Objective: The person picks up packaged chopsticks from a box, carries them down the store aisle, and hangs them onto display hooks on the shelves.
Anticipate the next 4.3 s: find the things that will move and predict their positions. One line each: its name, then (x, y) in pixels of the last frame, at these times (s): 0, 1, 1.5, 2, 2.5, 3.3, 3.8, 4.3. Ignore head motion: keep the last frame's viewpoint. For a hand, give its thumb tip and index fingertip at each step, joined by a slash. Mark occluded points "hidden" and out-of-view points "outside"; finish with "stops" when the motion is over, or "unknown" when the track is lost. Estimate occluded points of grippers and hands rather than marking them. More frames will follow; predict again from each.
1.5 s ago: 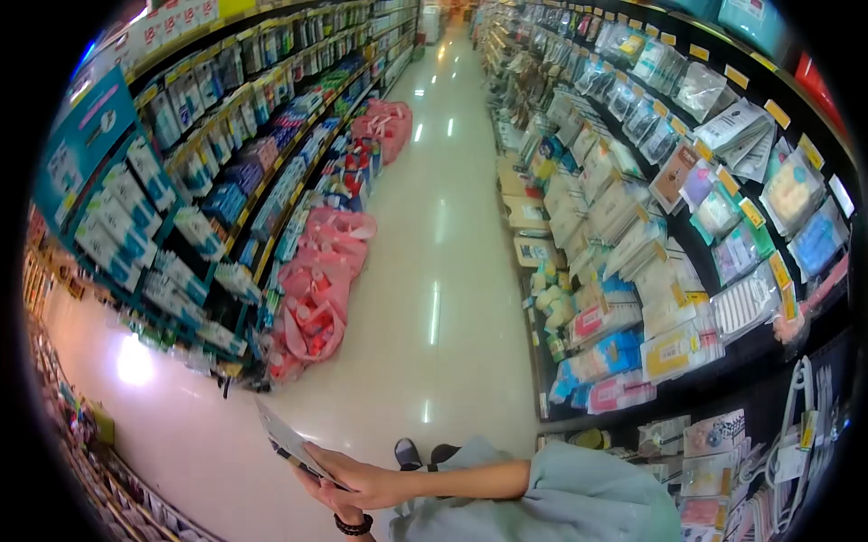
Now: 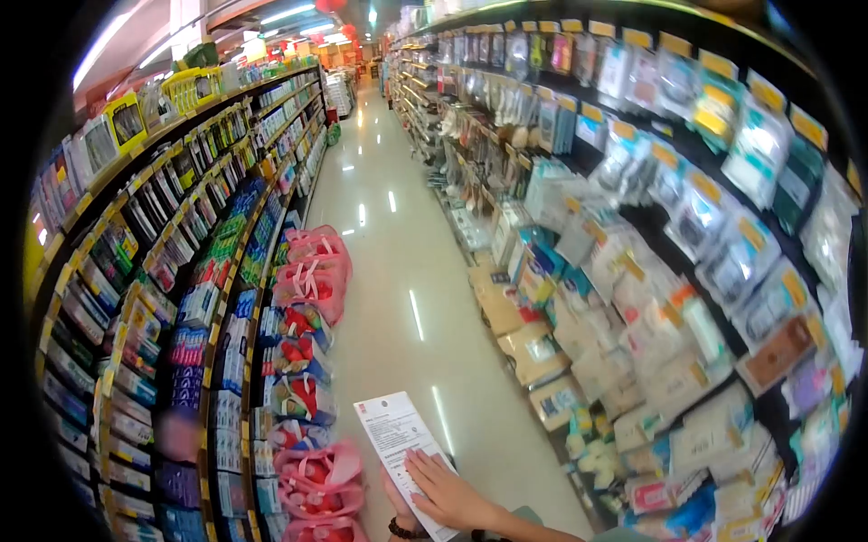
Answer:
pack of black and gold chopsticks: (411, 465) (402, 236) (396, 178) (383, 152) (391, 132) (416, 105) (429, 90) (439, 80)
left hand: (389, 466)/(402, 446) (381, 233)/(393, 230) (384, 181)/(395, 180) (372, 153)/(381, 153) (381, 133)/(388, 134) (417, 104)/(413, 101) (430, 88)/(427, 83) (440, 80)/(437, 74)
right hand: (411, 499)/(407, 462) (397, 229)/(399, 214) (399, 182)/(398, 173) (391, 166)/(388, 154) (397, 140)/(396, 131) (415, 115)/(418, 114) (427, 102)/(428, 101) (437, 91)/(437, 92)

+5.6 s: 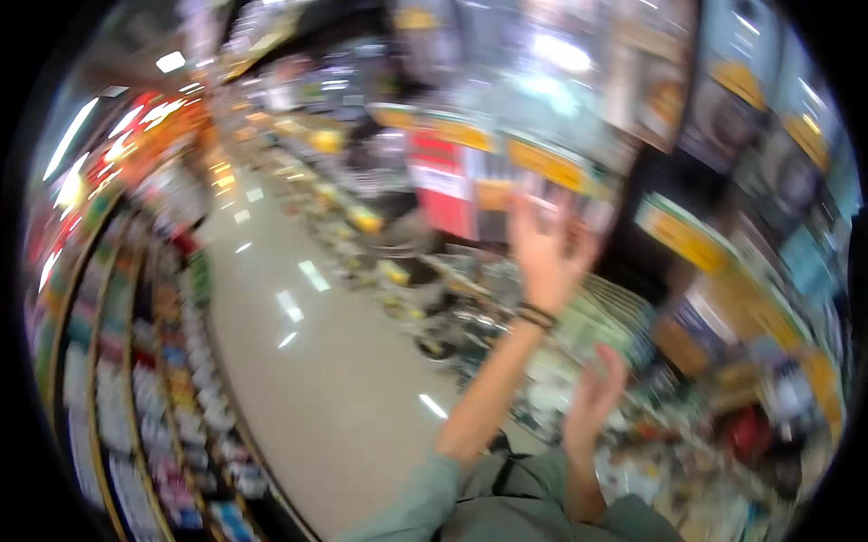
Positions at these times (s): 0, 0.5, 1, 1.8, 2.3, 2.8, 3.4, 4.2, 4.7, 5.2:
pack of black and gold chopsticks: (553, 224) (584, 244) hidden hidden hidden hidden hidden hidden hidden hidden
left hand: (586, 242)/(564, 195) (530, 511)/(542, 497) outside outside unknown
right hand: (584, 376)/(606, 350) (562, 525)/(566, 514) outside unknown

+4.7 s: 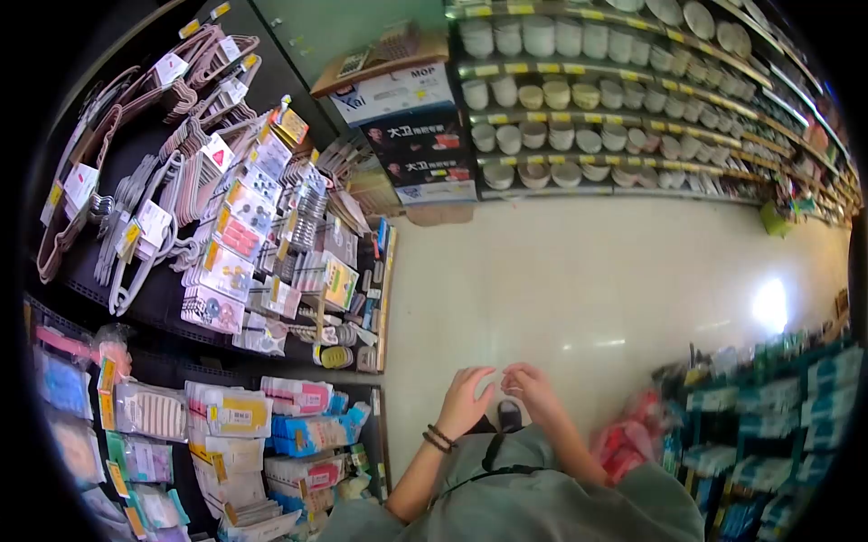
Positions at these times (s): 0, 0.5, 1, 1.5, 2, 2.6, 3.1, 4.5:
pack of black and gold chopsticks: (355, 61) (355, 61) (355, 61) (356, 60) (353, 76) (346, 147) (353, 226) (334, 526)
left hand: (491, 384)/(491, 369) (411, 237)/(410, 231) (371, 118)/(368, 115) (358, 56)/(346, 53) (348, 72)/(337, 64) (360, 130)/(335, 138) (373, 183)/(350, 207) outside
right hand: (513, 372)/(504, 373) (446, 236)/(442, 241) (390, 131)/(385, 136) (361, 88)/(359, 89) (357, 77)/(346, 83) (336, 130)/(332, 140) (356, 197)/(359, 210) (327, 526)/outside

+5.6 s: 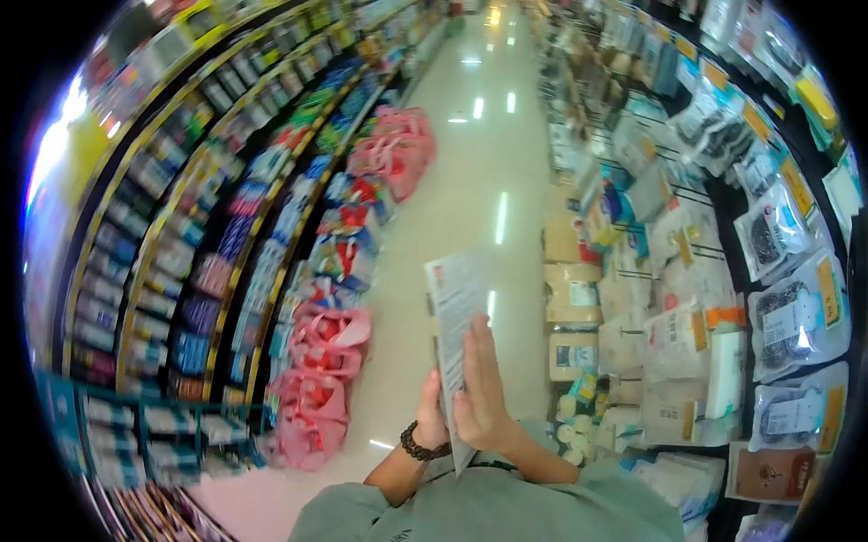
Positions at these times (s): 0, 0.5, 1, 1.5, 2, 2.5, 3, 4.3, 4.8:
pack of black and gold chopsticks: (462, 355) (480, 182) (431, 83) (488, 50) (490, 24) (499, 13) outside outside outside
left hand: (426, 371)/(464, 340) (454, 194)/(482, 185) (415, 90)/(432, 83) (476, 52)/(488, 55) (477, 23)/(486, 23) (488, 15)/(496, 16) (516, 3)/(516, 7) outside outside
right hand: (453, 394)/(468, 329) (473, 172)/(477, 128) (437, 93)/(436, 77) (488, 48)/(490, 36) (492, 25)/(490, 18) (501, 17)/(500, 12) outside (556, 2)/(562, 2) (557, 3)/(563, 3)

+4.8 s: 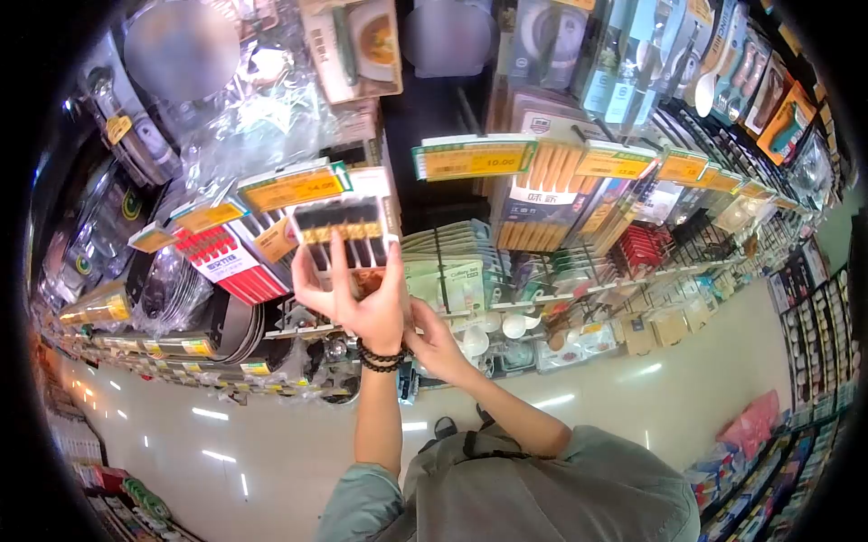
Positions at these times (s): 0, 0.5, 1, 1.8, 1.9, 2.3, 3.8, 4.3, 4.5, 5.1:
pack of black and gold chopsticks: (355, 268) (336, 252) (335, 223) hidden hidden hidden hidden hidden hidden hidden
left hand: (384, 248)/(333, 232) (370, 240)/(315, 220) (374, 202)/(329, 192) (633, 406)/(641, 394) (653, 415)/(662, 402) (685, 432)/(691, 424) (780, 378)/(779, 377) (782, 351)/(780, 352) (801, 338)/(802, 340) (811, 325)/(812, 327)
right hand: (399, 327)/(396, 298) (392, 325)/(390, 295) (448, 323)/(457, 284) (640, 409)/(640, 395) (666, 411)/(667, 400) (712, 439)/(712, 434) (792, 399)/(794, 398) (804, 365)/(806, 364) (810, 352)/(811, 351) (810, 333)/(811, 329)

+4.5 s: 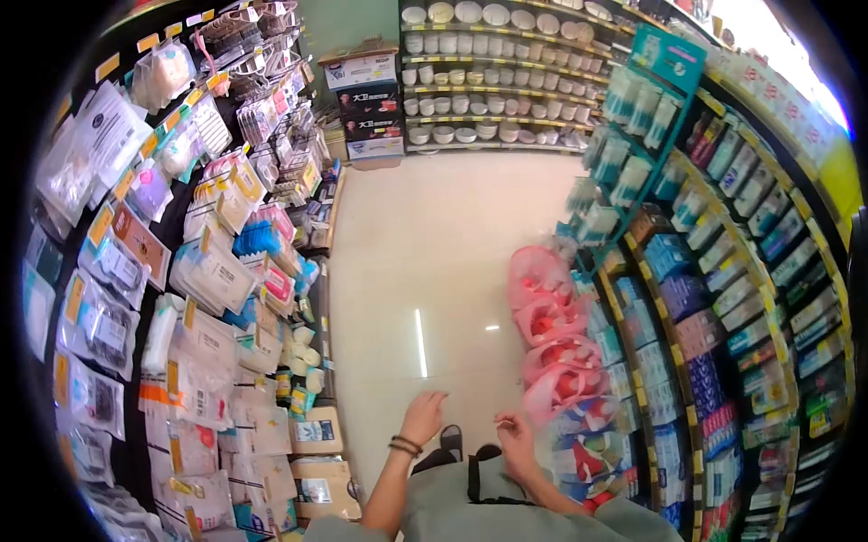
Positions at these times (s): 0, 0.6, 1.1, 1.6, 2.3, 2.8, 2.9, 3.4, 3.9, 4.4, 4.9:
pack of black and gold chopsticks: hidden hidden (343, 53) (343, 53) (343, 53) (343, 53) (343, 53) (344, 53) (344, 75) (357, 95) (369, 106)
left hand: (436, 410)/(445, 399) (426, 256)/(434, 248) (358, 190)/(363, 185) (334, 132)/(337, 129) (349, 89)/(351, 88) (350, 56)/(349, 54) (349, 50)/(345, 47) (349, 51)/(339, 48) (358, 61)/(344, 61) (367, 79)/(360, 83) (377, 99)/(365, 107)
right hand: (497, 431)/(497, 421) (444, 265)/(437, 254) (398, 176)/(392, 170) (371, 126)/(367, 122) (366, 90)/(361, 85) (366, 74)/(366, 76) (367, 70)/(364, 73) (358, 56)/(354, 60) (348, 71)/(344, 77) (366, 80)/(363, 90) (369, 87)/(358, 92)

